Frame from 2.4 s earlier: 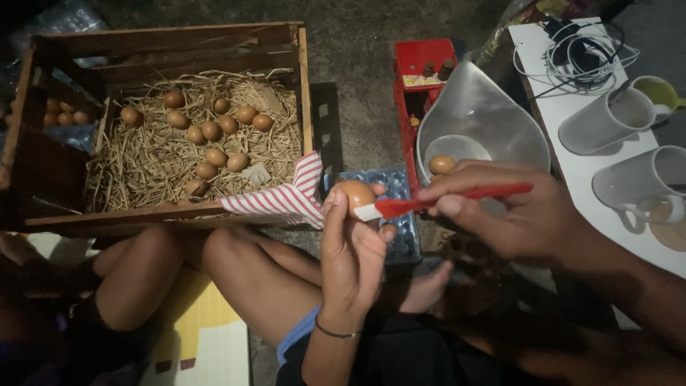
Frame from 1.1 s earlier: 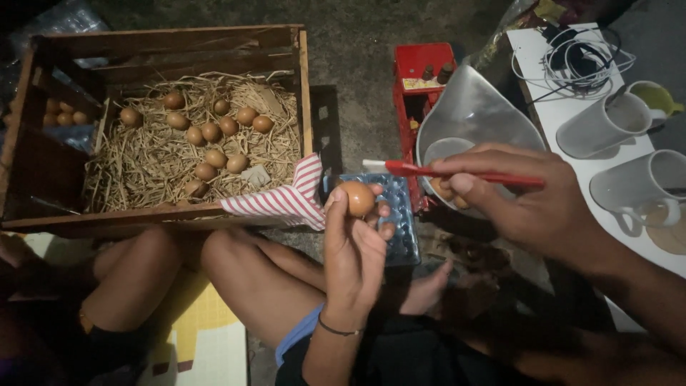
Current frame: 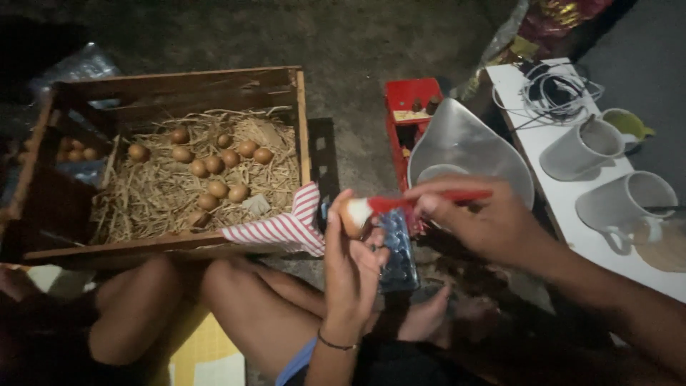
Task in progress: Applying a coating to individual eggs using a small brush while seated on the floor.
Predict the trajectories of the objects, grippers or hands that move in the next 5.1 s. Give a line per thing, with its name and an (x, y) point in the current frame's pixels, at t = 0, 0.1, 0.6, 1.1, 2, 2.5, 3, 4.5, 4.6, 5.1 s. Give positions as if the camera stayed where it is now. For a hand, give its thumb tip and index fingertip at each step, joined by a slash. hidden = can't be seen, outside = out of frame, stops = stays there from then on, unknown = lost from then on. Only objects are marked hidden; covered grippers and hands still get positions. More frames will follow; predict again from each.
brown egg: (354, 218) (357, 215) (343, 210) (345, 215) (340, 219) (343, 216) (347, 219) (345, 226) stops
small red brush with white bristles: (427, 199) (429, 182) (409, 224) (420, 190) (418, 193) (426, 192) (434, 193) (433, 198) (430, 201) (416, 243)
left hand: (334, 215)/(349, 189) (340, 214)/(350, 189) (323, 213)/(347, 199) (328, 214)/(349, 197) (317, 212)/(334, 197) (324, 216)/(339, 187) (327, 219)/(347, 190) (328, 220)/(344, 200) (327, 220)/(345, 202) (322, 218)/(343, 200)
right hand: (430, 207)/(411, 198) (436, 190)/(419, 180) (418, 238)/(398, 230) (426, 205)/(403, 189) (425, 208)/(405, 193) (434, 204)/(414, 189) (445, 205)/(423, 188) (441, 211)/(421, 191) (438, 219)/(418, 200) (427, 259)/(402, 247)

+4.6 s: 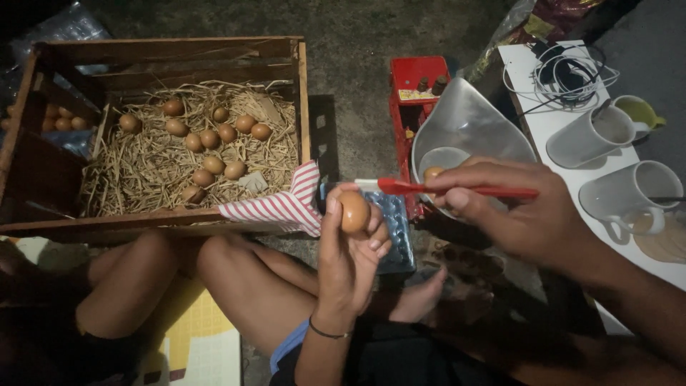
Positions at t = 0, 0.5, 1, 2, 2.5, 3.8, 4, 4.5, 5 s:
small red brush with white bristles: (446, 189) (428, 232) (434, 209) (427, 225) (434, 203) (418, 226) (424, 201) (416, 242) (432, 182)
right hand: (454, 208)/(433, 187) (439, 249)/(413, 235) (443, 232)/(420, 214) (434, 244)/(414, 228) (441, 218)/(425, 197) (427, 239)/(402, 223) (432, 212)/(412, 194) (421, 257)/(409, 254) (443, 200)/(424, 175)

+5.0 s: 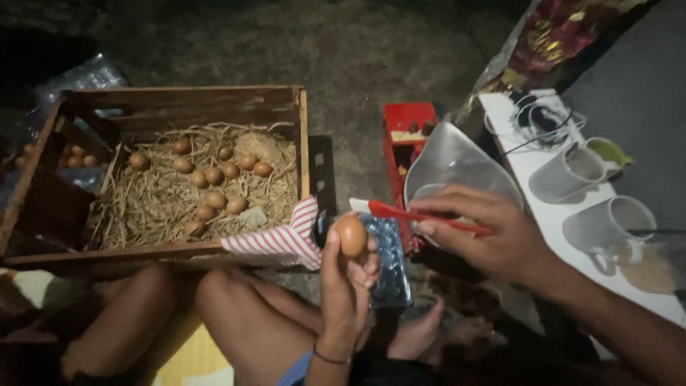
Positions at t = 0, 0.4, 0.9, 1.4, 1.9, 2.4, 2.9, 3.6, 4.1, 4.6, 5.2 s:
small red brush with white bristles: (420, 218) (405, 265) (421, 227) (418, 219) (415, 206) (397, 244) (402, 226) (411, 225) (414, 214) stops
left hand: (334, 234)/(354, 212) (329, 235)/(347, 218) (326, 236)/(340, 210) (323, 233)/(338, 217) (333, 228)/(350, 214) (333, 227)/(350, 219) (331, 232)/(344, 212) (328, 232)/(347, 216) (329, 231)/(355, 223) (328, 230)/(348, 214) (336, 229)/(353, 216)
right hand: (431, 234)/(413, 211) (418, 280)/(397, 268) (431, 241)/(412, 224) (428, 234)/(409, 216) (416, 215)/(406, 203) (404, 251)/(389, 242) (407, 238)/(394, 225) (415, 236)/(403, 225) (418, 224)/(407, 211) (420, 218)/(407, 208) (414, 217)/(407, 209)

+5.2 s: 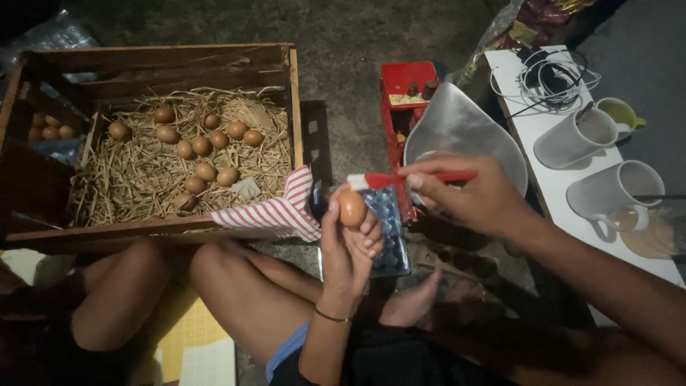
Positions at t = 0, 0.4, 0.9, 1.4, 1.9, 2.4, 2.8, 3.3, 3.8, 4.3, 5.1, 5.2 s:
small red brush with white bristles: (413, 178) (400, 199) (405, 199) (402, 225) (402, 218) (406, 199) (411, 186) (409, 196) (406, 207) (405, 215) (407, 210) (400, 212)
right hand: (412, 185)/(405, 176) (407, 216)/(397, 205) (407, 209)/(399, 203) (407, 237)/(397, 232) (406, 230)/(396, 223) (411, 212)/(402, 205) (415, 198)/(404, 192) (411, 205)/(403, 195) (413, 217)/(406, 209) (411, 226)/(402, 215) (413, 221)/(402, 209) (408, 224)/(397, 210)

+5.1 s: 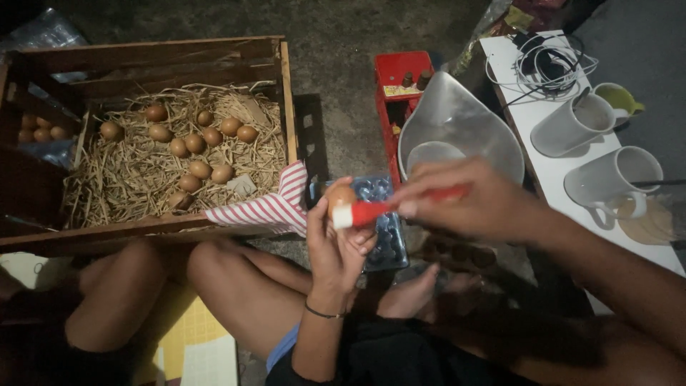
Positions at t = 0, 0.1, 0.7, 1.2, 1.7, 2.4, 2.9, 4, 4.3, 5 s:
small red brush with white bristles: (401, 204) (394, 206) (398, 187) (385, 219) (384, 216) (381, 228) (392, 191) (397, 179) (382, 226) (407, 162)
left hand: (320, 196)/(345, 176) (314, 197)/(344, 177) (315, 197)/(344, 184) (312, 196)/(335, 177) (311, 198)/(336, 180) (311, 198)/(338, 183) (315, 195)/(340, 186) (312, 198)/(334, 178) (306, 196)/(329, 180) (309, 185)/(333, 168)
right hand: (408, 215)/(396, 203) (403, 217)/(391, 204) (398, 202)/(390, 189) (391, 231)/(372, 217) (391, 227)/(370, 216) (391, 237)/(370, 231) (403, 203)/(388, 195) (409, 192)/(392, 177) (395, 240)/(371, 226) (412, 167)/(406, 157)

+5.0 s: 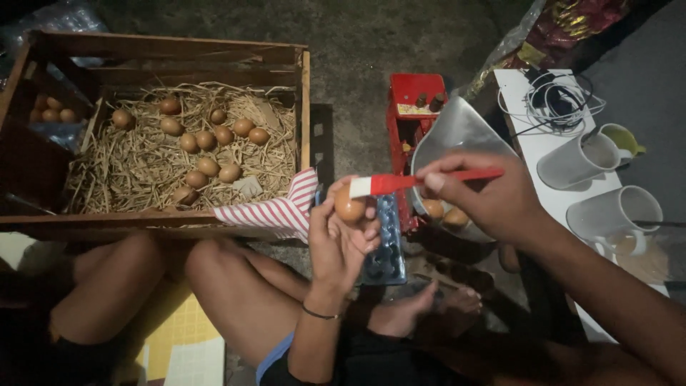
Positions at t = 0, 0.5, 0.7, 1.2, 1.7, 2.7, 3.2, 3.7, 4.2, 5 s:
small red brush with white bristles: (427, 179) (423, 180) (421, 183) (419, 190) (410, 222) (421, 196) (422, 194) (420, 204) (426, 199) (419, 206)
right hand: (431, 183)/(425, 174) (427, 184)/(419, 168) (425, 193)/(417, 176) (425, 194)/(415, 181) (417, 231)/(402, 222) (426, 208)/(414, 195) (427, 202)/(412, 191) (422, 211)/(409, 203) (432, 210)/(420, 201) (422, 215)/(413, 206)

